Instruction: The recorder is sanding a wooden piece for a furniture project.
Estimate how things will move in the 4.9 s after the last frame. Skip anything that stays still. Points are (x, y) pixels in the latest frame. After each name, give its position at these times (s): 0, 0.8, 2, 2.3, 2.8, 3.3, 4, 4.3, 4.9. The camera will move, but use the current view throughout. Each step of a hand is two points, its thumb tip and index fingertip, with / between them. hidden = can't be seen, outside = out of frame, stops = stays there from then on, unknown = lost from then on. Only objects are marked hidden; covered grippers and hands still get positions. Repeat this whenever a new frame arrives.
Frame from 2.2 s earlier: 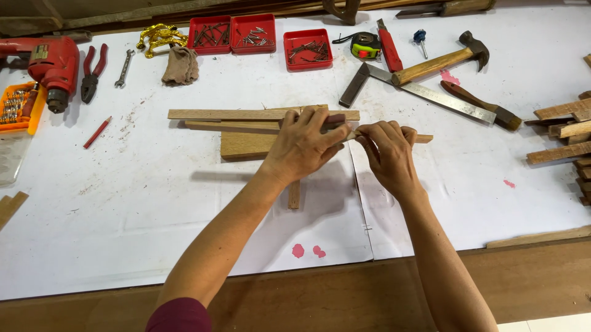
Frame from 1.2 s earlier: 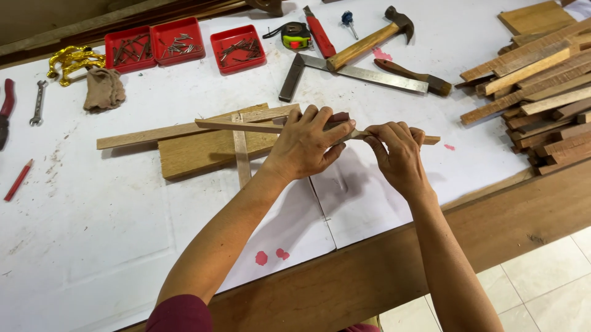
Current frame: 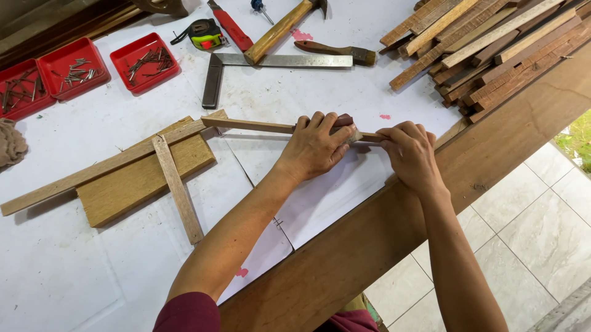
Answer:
long thin wooden strip: (316, 131) (312, 131) (334, 120) (333, 119) (330, 120) (340, 116) stops
folded maroon sandpaper: (340, 128) (354, 133) (376, 117) (395, 116) (387, 117) (415, 118) (396, 121) (417, 120) (385, 116)
left hand: (345, 147)/(352, 130) (358, 155)/(350, 126) (328, 115)/(329, 117) (326, 115)/(328, 119) (322, 114)/(325, 119) (331, 120)/(337, 112) (334, 118)/(337, 115) (330, 119)/(338, 114) (334, 116)/(338, 113)
right hand: (383, 144)/(378, 133) (363, 149)/(356, 119) (369, 136)/(357, 104) (384, 129)/(375, 103) (372, 130)/(365, 104) (395, 135)/(396, 104) (378, 137)/(379, 106) (396, 136)/(401, 105) (363, 131)/(369, 102)

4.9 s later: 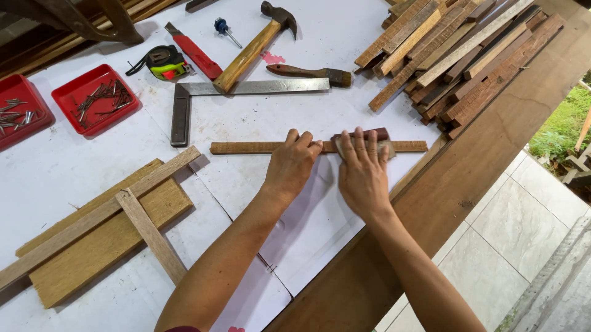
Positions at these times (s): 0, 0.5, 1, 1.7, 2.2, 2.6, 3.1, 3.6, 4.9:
long thin wooden strip: (319, 147) (324, 147) (325, 150) (328, 150) (325, 148) (331, 153) stops
folded maroon sandpaper: (364, 145) (354, 146) (352, 148) (332, 149) (330, 147) (306, 149) (289, 153) (263, 154) (247, 152)
left hand: (313, 149)/(317, 146) (304, 149)/(308, 152) (307, 150)/(308, 151) (301, 148)/(311, 135) (325, 164)/(317, 147) (322, 164)/(315, 154) (305, 166)/(292, 159) (277, 162)/(273, 160) (264, 159)/(260, 153)
right hand: (344, 161)/(346, 132) (336, 164)/(338, 133) (336, 163)/(337, 135) (311, 165)/(319, 135) (333, 173)/(361, 134) (337, 170)/(339, 141) (330, 172)/(323, 148) (333, 172)/(325, 148) (348, 165)/(324, 144)

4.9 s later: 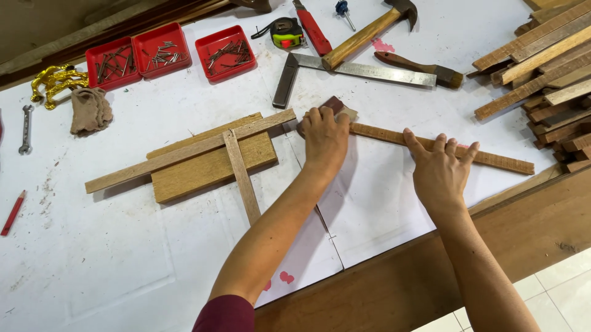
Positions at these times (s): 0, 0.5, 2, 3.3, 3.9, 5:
folded maroon sandpaper: (329, 117) (348, 125) (369, 136) (422, 141) (451, 151) (495, 165)
left hand: (343, 128)/(340, 121) (359, 137)/(362, 128) (378, 150)/(382, 141) (427, 158)/(432, 145) (448, 157)/(451, 142) (401, 140)/(411, 142)
right hand: (427, 159)/(409, 131) (420, 150)/(414, 135) (425, 153)/(418, 147) (479, 159)/(478, 150) (449, 174)/(467, 133) (489, 180)/(499, 146)

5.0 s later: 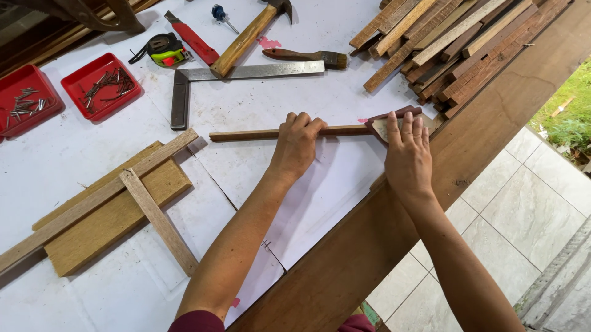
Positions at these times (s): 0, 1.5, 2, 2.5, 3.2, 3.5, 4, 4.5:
long thin wooden strip: (321, 131) (316, 129) (290, 136) (264, 136) (201, 156) (180, 168) (161, 184) (142, 198)
folded maroon sandpaper: (398, 127) (371, 110) (348, 108) (313, 107) (240, 117) (217, 126) (169, 172) (147, 193)
left hand: (315, 129)/(324, 128) (326, 133)/(328, 119) (299, 140)/(292, 130) (273, 140)/(267, 130) (210, 158)/(193, 137) (189, 167)/(180, 138) (161, 194)/(161, 167) (163, 235)/(136, 201)
right hand: (398, 142)/(396, 110) (357, 134)/(357, 107) (339, 134)/(334, 112) (307, 136)/(298, 115) (236, 147)/(226, 130) (219, 152)/(204, 136) (181, 194)/(166, 171) (185, 183)/(171, 165)

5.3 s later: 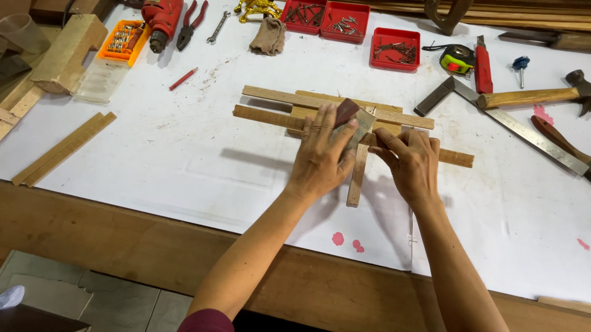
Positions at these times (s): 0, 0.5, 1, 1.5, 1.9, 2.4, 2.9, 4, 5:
long thin wooden strip: (353, 136) (342, 136) (315, 138) (300, 135) (274, 132) (243, 131) (229, 131) (174, 142) (131, 149)
folded maroon sandpaper: (349, 124) (310, 119) (303, 128) (284, 126) (257, 125) (215, 126) (185, 133) (148, 151) (89, 176)
left hand: (349, 149)/(354, 118) (320, 137)/(315, 119) (316, 143)/(310, 134) (296, 142)/(288, 133) (267, 139)/(260, 131) (227, 140)/(218, 124) (201, 148)/(183, 133) (167, 163)/(144, 155) (110, 184)/(81, 180)
right hand: (373, 150)/(378, 132) (360, 146)/(358, 129) (335, 146)/(333, 131) (324, 142)/(322, 128) (301, 139)/(298, 124) (277, 136)/(271, 122) (241, 138)/(233, 126) (194, 147)/(180, 139) (156, 155)/(139, 151)

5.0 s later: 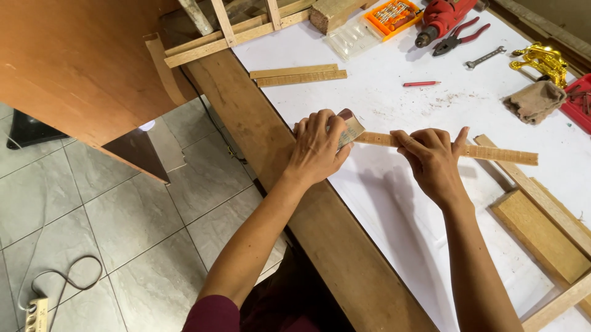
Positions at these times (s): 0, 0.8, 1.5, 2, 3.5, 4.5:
long thin wooden strip: (416, 144) (351, 118) (301, 49) (284, 40) (297, 39) (297, 39)
folded maroon sandpaper: (344, 129) (322, 122) (276, 59) (267, 52) (374, 79) (466, 105)
left hand: (347, 145)/(339, 130) (313, 131)/(323, 118) (270, 74)/(275, 54) (265, 69)/(266, 44) (367, 96)/(376, 73) (457, 120)/(480, 96)
right hand: (402, 150)/(392, 136) (356, 128)/(340, 111) (317, 62)/(294, 49) (296, 63)/(279, 40) (377, 102)/(388, 74) (468, 118)/(488, 94)

